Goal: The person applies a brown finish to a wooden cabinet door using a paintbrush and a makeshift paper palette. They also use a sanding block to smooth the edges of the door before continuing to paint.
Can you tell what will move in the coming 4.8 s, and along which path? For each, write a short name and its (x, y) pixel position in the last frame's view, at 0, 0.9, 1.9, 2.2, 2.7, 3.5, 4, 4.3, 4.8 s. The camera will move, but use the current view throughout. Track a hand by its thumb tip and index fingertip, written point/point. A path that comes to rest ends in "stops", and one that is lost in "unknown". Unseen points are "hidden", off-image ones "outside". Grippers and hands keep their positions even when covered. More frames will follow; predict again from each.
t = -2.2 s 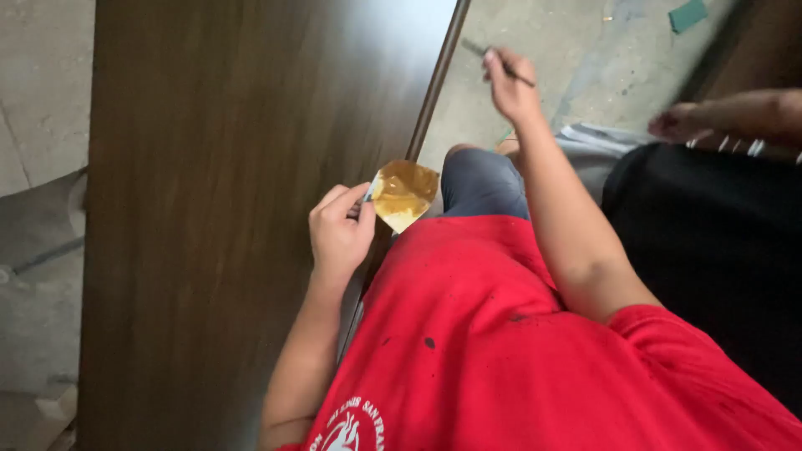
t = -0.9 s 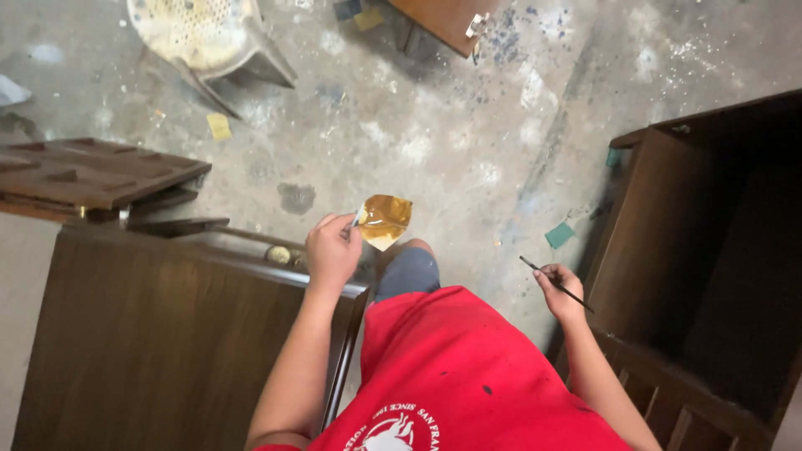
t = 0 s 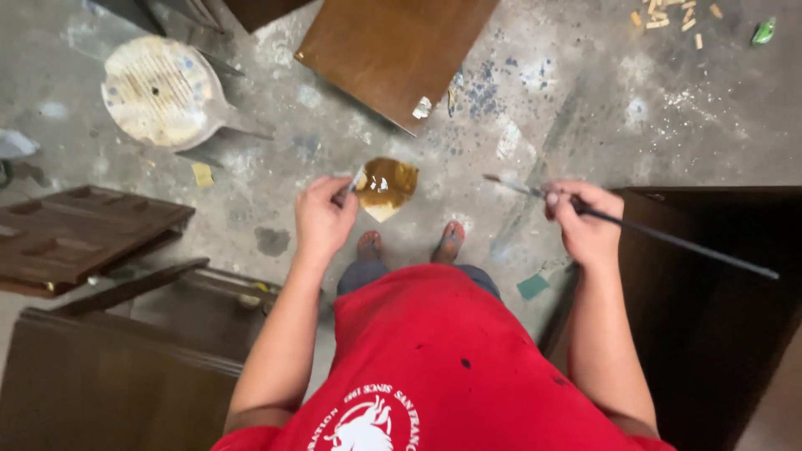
paper palette with brown finish: (386, 187) (446, 145) (605, 102) (655, 30) outside outside outside outside (547, 10)
long black paintbrush: (627, 225) (621, 143) outside outside outside outside outside outside outside
left hand: (350, 196)/(352, 184) (406, 152)/(411, 140) (575, 98)/(576, 88) (623, 21)/(628, 14) outside outside outside outside (565, 7)/(562, 10)
right hand: (547, 193)/(548, 189) (493, 138)/(491, 140) (704, 70)/(710, 67) outside outside outside outside outside outside

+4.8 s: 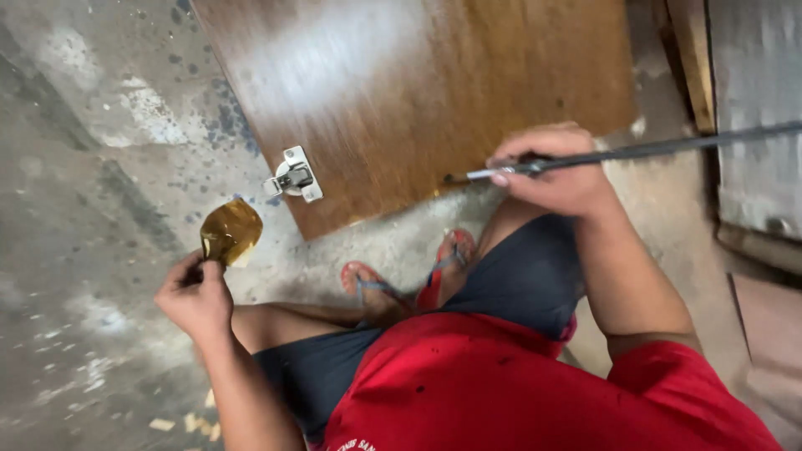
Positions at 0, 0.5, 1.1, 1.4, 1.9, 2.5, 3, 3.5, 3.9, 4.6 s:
paper palette with brown finish: (232, 232) (317, 233) (335, 216) (333, 214) (331, 212) (332, 215) stops
long black paintbrush: (627, 153) (581, 190) (561, 210) (556, 211) (555, 212) (553, 209) stops
left hand: (209, 258)/(205, 251) (290, 247)/(290, 238) (307, 224)/(308, 216) (307, 225)/(309, 217) (304, 224)/(305, 214) (305, 223)/(308, 214) stops
right hand: (489, 179)/(497, 166) (456, 201)/(469, 197) (459, 197)/(473, 192) (456, 197)/(471, 190) (458, 197)/(475, 189) (459, 197)/(476, 189) (451, 196)/(471, 190) (456, 200)/(475, 193) stops

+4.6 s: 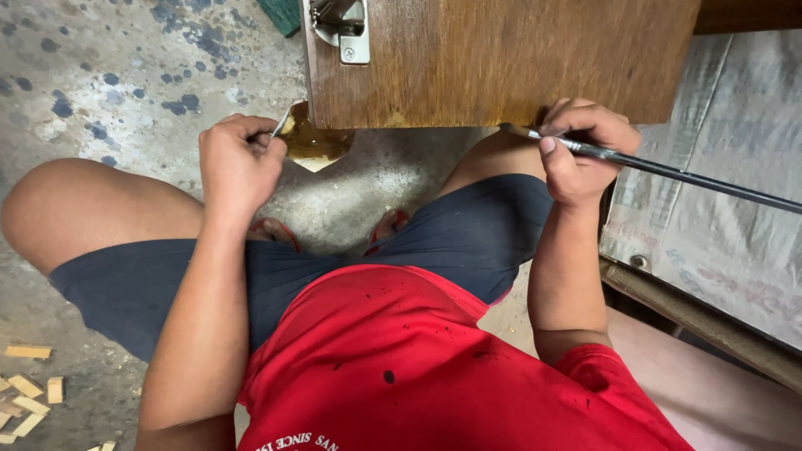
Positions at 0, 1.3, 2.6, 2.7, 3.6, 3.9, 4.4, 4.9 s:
paper palette with brown finish: (316, 139) (332, 141) (336, 141) (335, 141) (340, 142) (341, 142) (342, 146) (372, 157)
long black paintbrush: (652, 167) (687, 190) (676, 207) (675, 206) (670, 215) (669, 213) (658, 242) (532, 250)
left hand: (271, 141)/(278, 130) (286, 131)/(296, 119) (288, 134)/(293, 146) (288, 134)/(291, 145) (291, 136)/(281, 151) (293, 137)/(280, 152) (296, 136)/(304, 129) (333, 145)/(328, 142)
right hand: (535, 138)/(545, 136) (577, 137)/(578, 140) (573, 142)/(576, 145) (573, 142)/(575, 145) (566, 144)/(570, 146) (569, 145)/(571, 148) (588, 194)/(593, 196) (419, 193)/(425, 187)

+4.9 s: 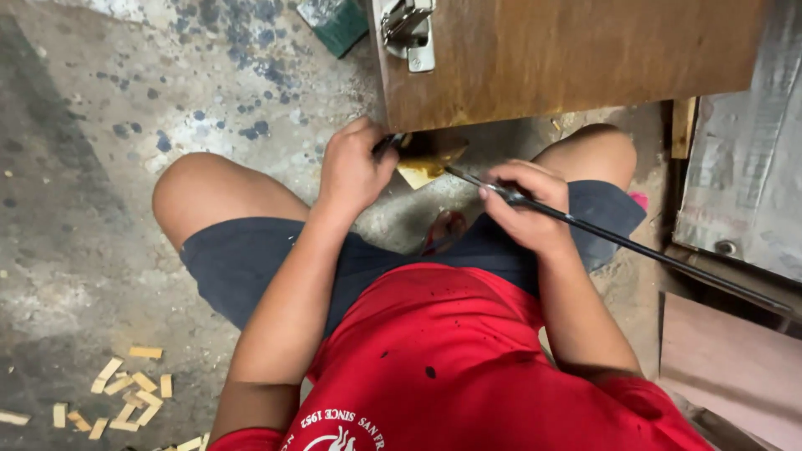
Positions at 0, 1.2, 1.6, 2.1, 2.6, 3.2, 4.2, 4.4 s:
paper palette with brown finish: (429, 158) (447, 174) (447, 171) (439, 160) (439, 161) (427, 157) stops
long black paintbrush: (601, 233) (584, 218) (596, 222) (566, 206) (690, 200) (765, 183) (742, 208) (743, 209)
left hand: (392, 151)/(387, 148) (421, 161)/(419, 161) (413, 158)/(397, 170) (400, 154)/(380, 162) (401, 153)/(391, 157) (386, 160)/(395, 148) (386, 158)/(380, 165) (386, 158)/(372, 167)
right hand: (478, 187)/(484, 180) (469, 177)/(473, 178) (487, 185)/(494, 181) (508, 187)/(518, 182) (596, 164)/(597, 157) (639, 124)/(649, 122) (628, 127)/(632, 127) (630, 126)/(633, 126)

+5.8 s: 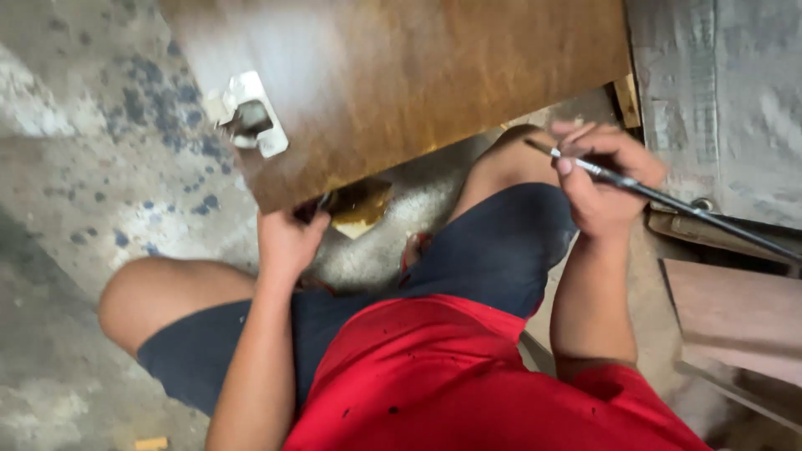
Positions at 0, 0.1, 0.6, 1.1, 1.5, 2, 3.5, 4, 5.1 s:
paper palette with brown finish: (357, 207) (359, 208) (223, 287) outside hidden hidden hidden hidden hidden
long black paintbrush: (662, 198) (671, 212) (786, 236) hidden hidden hidden hidden hidden hidden
left hand: (321, 215)/(312, 207) (321, 212)/(312, 206) (159, 313)/(168, 289) outside unknown
right hand: (560, 155)/(569, 154) (559, 164)/(572, 166) (673, 162)/(682, 175) outside unknown

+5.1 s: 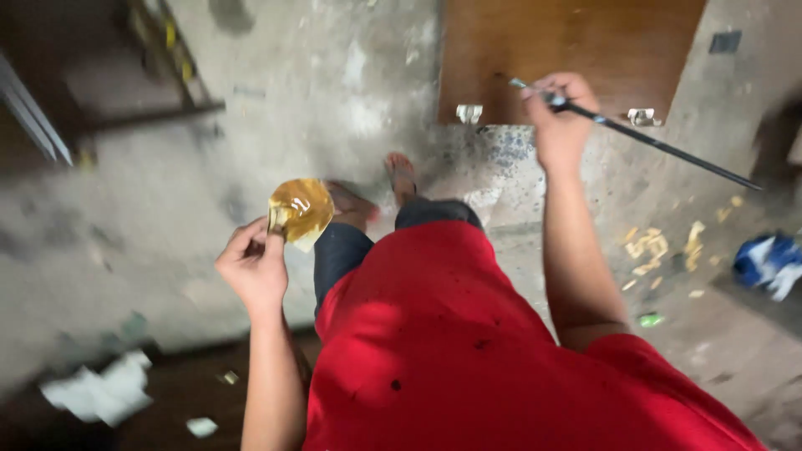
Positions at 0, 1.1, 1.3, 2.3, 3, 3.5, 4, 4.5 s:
paper palette with brown finish: (301, 212) outside outside outside outside outside outside outside
long black paintbrush: (629, 132) outside outside outside outside outside outside outside
left hand: (274, 228)/(271, 217) outside outside outside outside outside outside outside
right hand: (526, 90)/(541, 89) outside outside outside outside outside outside outside

